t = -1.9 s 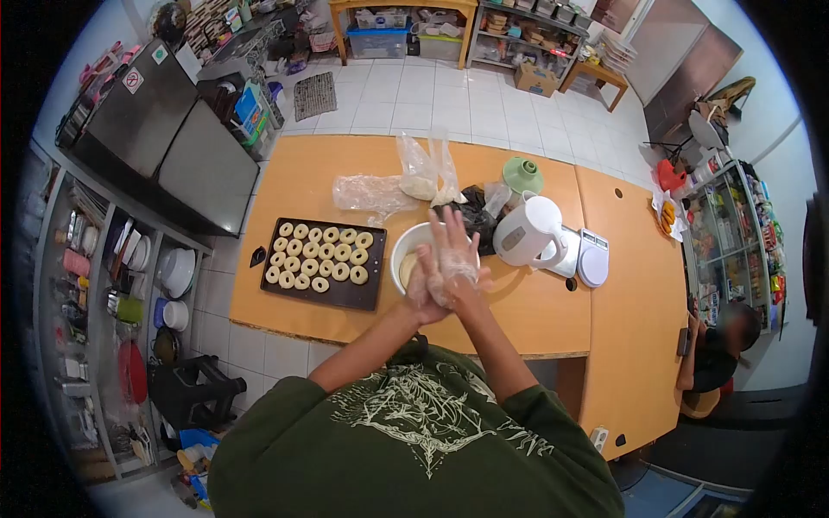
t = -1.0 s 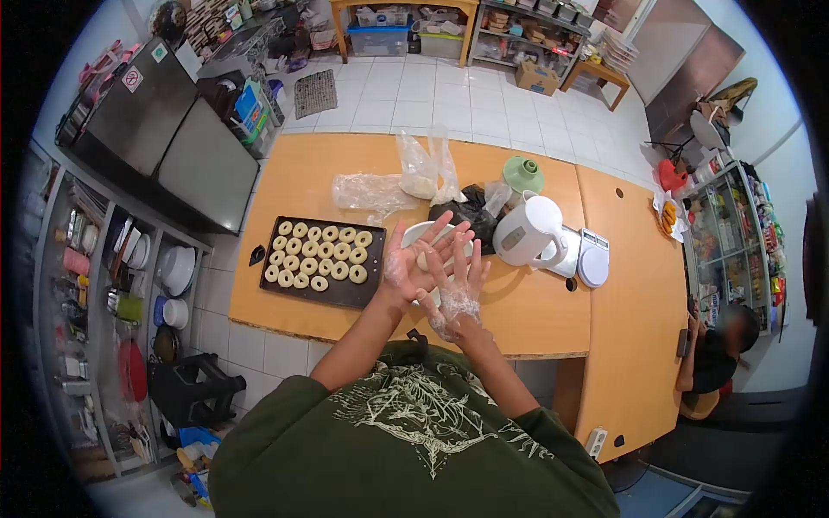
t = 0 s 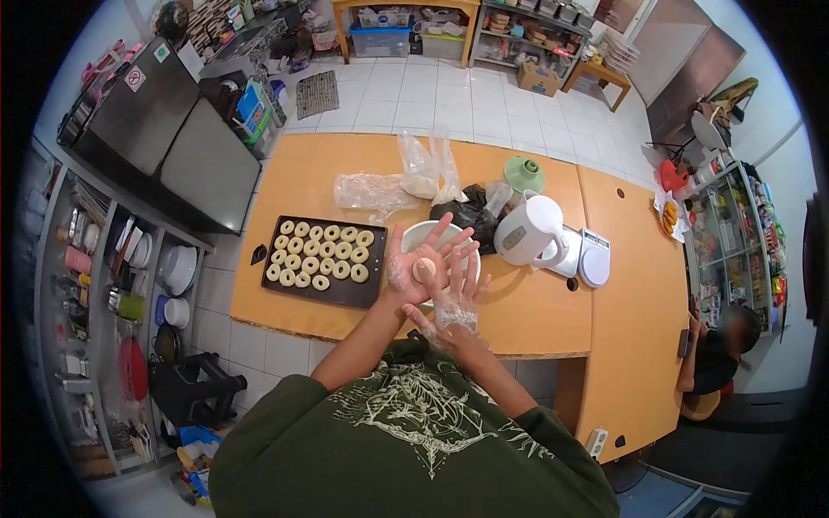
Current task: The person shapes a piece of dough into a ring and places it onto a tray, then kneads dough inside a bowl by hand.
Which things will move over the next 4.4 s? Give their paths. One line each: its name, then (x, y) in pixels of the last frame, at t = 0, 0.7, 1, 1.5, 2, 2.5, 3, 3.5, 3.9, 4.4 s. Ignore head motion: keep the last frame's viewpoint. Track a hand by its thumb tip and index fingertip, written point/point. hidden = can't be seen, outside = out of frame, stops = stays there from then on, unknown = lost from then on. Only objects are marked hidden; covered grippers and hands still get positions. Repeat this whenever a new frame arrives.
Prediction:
left hand: (398, 222)/(453, 216) (397, 226)/(455, 221) (397, 227)/(457, 223) (386, 234)/(447, 224) (381, 235)/(443, 223) (384, 235)/(442, 226) (391, 235)/(451, 231) (393, 236)/(453, 233) (389, 233)/(450, 228) (386, 232)/(445, 225)
right hand: (407, 309)/(422, 265) (413, 306)/(438, 260) (410, 305)/(430, 262) (406, 311)/(419, 270) (401, 316)/(412, 277) (409, 315)/(421, 276) (412, 311)/(428, 271) (409, 314)/(421, 277) (412, 317)/(421, 278) (419, 311)/(430, 273)

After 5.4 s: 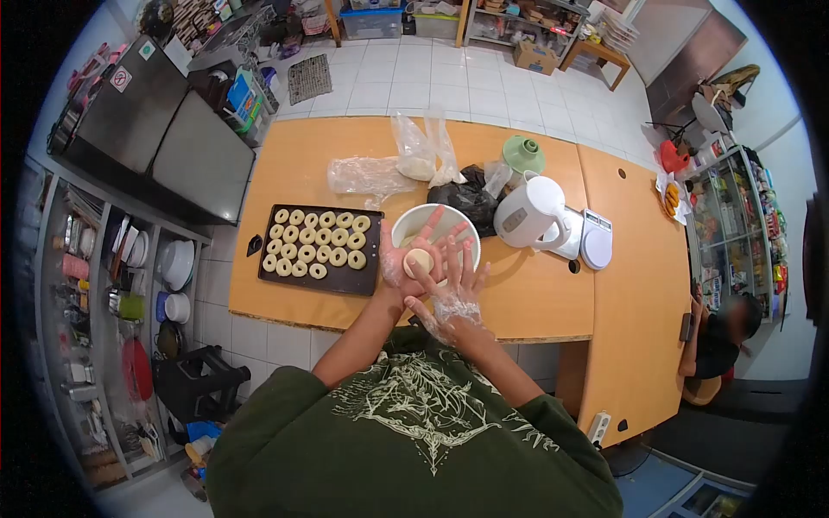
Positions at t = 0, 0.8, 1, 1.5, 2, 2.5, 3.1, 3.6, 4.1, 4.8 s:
right hand: (409, 300)/(413, 264) (420, 306)/(423, 270) (424, 296)/(430, 261) (417, 293)/(424, 260) unknown

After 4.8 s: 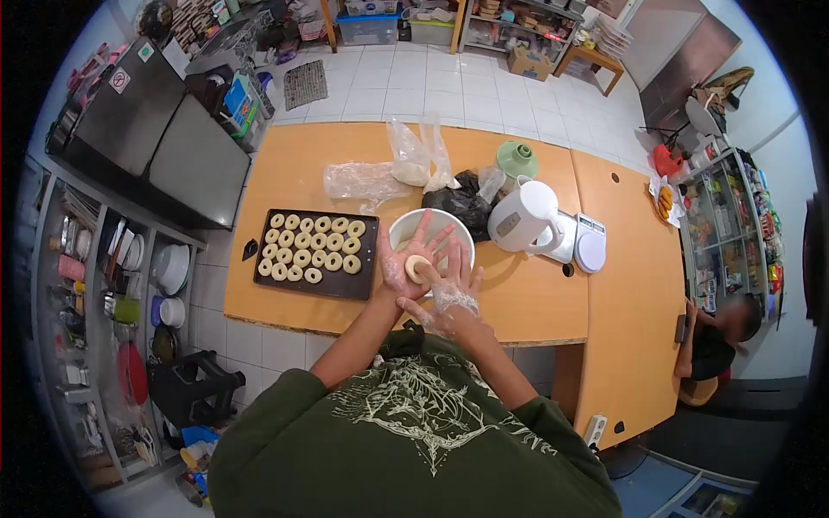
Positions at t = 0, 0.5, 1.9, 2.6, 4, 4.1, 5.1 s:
small piece of dough: (417, 268) (422, 270) (436, 267) (433, 273) (430, 267) stops
left hand: (378, 223)/(433, 211) (386, 226)/(442, 219) (433, 275)/(432, 267) (420, 263)/(433, 260) (417, 264)/(428, 262) (421, 265)/(430, 262) (413, 253)/(432, 251)
right hand: (401, 307)/(422, 263) (408, 309)/(429, 262) (440, 269)/(447, 258) (445, 270)/(447, 261) (436, 265)/(428, 261) (439, 263)/(433, 261) (437, 269)/(429, 266)

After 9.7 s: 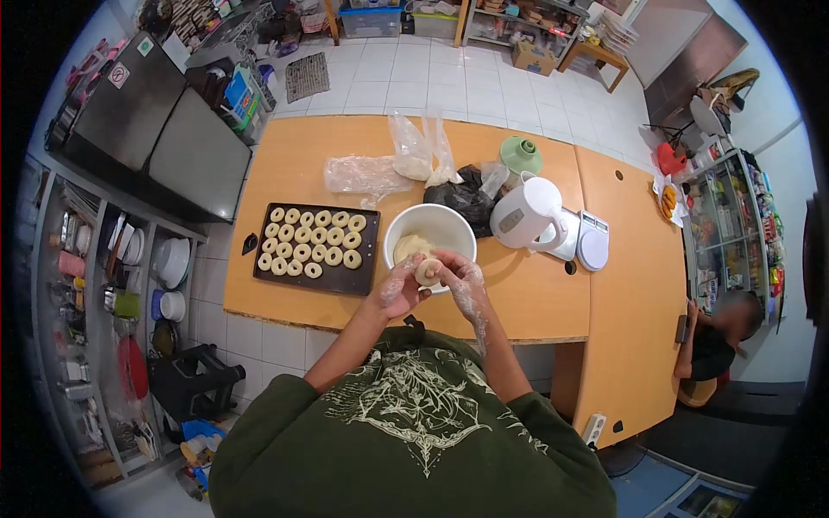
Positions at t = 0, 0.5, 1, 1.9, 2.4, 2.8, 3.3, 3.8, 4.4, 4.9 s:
small piece of dough: (429, 272) (431, 269) (431, 269) (432, 266) (429, 272) (431, 268) (429, 264) (420, 264) (364, 262) (320, 270)
left hand: (415, 256)/(427, 257) (413, 261)/(422, 256) (416, 260)/(422, 252) (422, 265)/(423, 253) (423, 266)/(424, 255) (412, 256)/(425, 253) (411, 260)/(418, 253) (407, 266)/(410, 259) (353, 264)/(357, 257) (313, 272)/(315, 267)
right hand: (434, 266)/(430, 254) (442, 262)/(436, 254) (440, 263)/(436, 251) (443, 262)/(436, 260) (436, 270)/(431, 268) (442, 262)/(438, 254) (440, 266)/(437, 256) (431, 262)/(429, 255) (371, 260)/(372, 253) (325, 265)/(328, 262)

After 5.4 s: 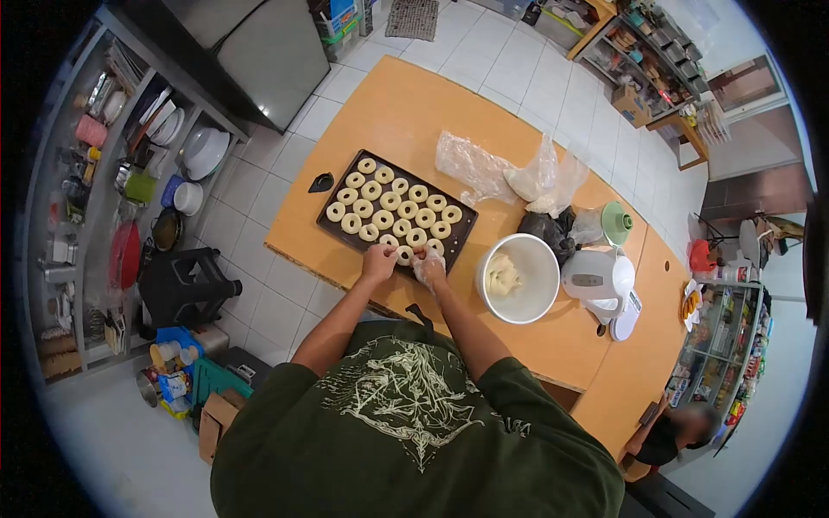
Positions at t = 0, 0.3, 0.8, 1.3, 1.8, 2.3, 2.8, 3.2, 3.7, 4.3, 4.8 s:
left hand: (395, 253)/(394, 249) (397, 253)/(397, 253) (393, 240)/(396, 238) (399, 229)/(408, 226) (453, 238)/(458, 238) (499, 241)/(492, 235) (502, 244)/(488, 252) stops
right hand: (412, 256)/(414, 250) (415, 256)/(418, 251) (420, 255)/(422, 251) (430, 239)/(430, 233) (490, 260)/(487, 252) (508, 272)/(512, 265) (492, 266)/(513, 253) (484, 258)/(494, 249) (493, 285)/(496, 277) (482, 282)/(484, 280) (500, 264)/(500, 268)

